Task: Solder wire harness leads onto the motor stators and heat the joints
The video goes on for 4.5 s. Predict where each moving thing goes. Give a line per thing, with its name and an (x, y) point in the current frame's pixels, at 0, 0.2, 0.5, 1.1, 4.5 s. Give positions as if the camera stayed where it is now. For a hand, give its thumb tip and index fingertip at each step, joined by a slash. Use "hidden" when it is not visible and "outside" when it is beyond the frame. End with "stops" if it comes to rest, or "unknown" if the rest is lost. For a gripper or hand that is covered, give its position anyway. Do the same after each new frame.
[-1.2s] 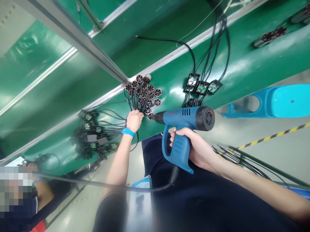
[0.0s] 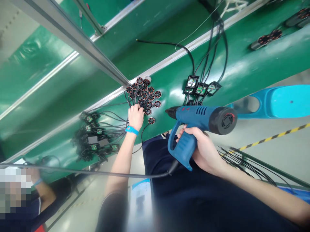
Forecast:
blue heat gun: (196, 124) (196, 124) (188, 122) (176, 120) hidden
large bundle of wire harnesses with stators attached: (124, 119) (124, 119) (124, 118) (123, 119) (78, 146)
right hand: (183, 128)/(186, 129) (182, 128)/(184, 128) (177, 128)/(178, 128) (167, 127)/(169, 127) (57, 157)/(79, 140)

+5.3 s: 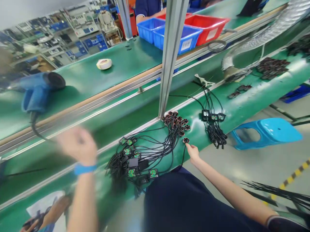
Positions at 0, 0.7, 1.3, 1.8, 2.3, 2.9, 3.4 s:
large bundle of wire harnesses with stators attached: (153, 150) (162, 139) (162, 137) (161, 135) (161, 137) (160, 139) (160, 140)
left hand: (88, 130)/(88, 128) (180, 161)/(174, 161) (160, 136)/(158, 136) (172, 138)/(170, 140) (180, 156)/(179, 159) (156, 163)/(156, 158) (146, 176)/(152, 176)
right hand: (185, 143)/(186, 143) (175, 137)/(176, 139) (170, 135)/(171, 136) (170, 133)/(170, 135) unknown

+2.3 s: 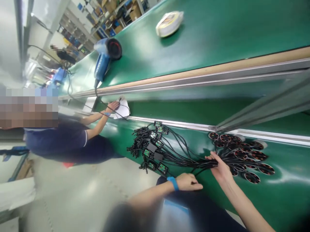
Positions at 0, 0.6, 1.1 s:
left hand: (203, 188)/(199, 187) (171, 165)/(175, 161) (156, 165)/(161, 169)

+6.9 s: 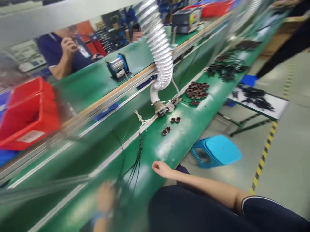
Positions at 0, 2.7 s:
right hand: (150, 171)/(152, 172) (160, 207)/(155, 199)

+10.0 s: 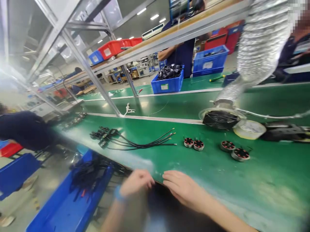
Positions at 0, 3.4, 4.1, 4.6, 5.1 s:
left hand: (146, 166)/(148, 172) (274, 198)/(273, 192) outside outside outside
right hand: (173, 185)/(165, 183) outside outside outside outside

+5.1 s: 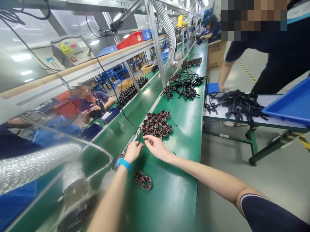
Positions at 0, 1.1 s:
left hand: (143, 144)/(143, 147) (141, 116)/(143, 119)
right hand: (146, 141)/(144, 138) (169, 102)/(162, 107)

